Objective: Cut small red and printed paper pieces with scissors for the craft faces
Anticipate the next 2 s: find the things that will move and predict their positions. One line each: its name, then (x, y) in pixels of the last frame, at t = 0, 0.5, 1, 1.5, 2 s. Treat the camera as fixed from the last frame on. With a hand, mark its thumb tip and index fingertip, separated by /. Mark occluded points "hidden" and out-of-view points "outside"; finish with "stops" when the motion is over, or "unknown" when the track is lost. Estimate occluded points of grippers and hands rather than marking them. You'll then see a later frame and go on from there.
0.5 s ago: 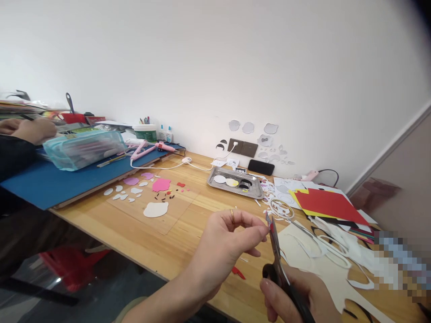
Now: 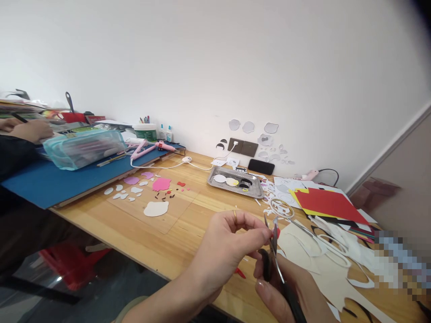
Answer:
black-handled scissors: hidden (303, 256) (321, 248) (307, 252) (316, 256)
small red and printed paper piece: (275, 231) (264, 217) (276, 234) (270, 244) (273, 245)
left hand: (275, 233)/(272, 243) (262, 215)/(259, 222) (273, 235)/(267, 242) (274, 242)/(267, 244) (274, 247)/(268, 250)

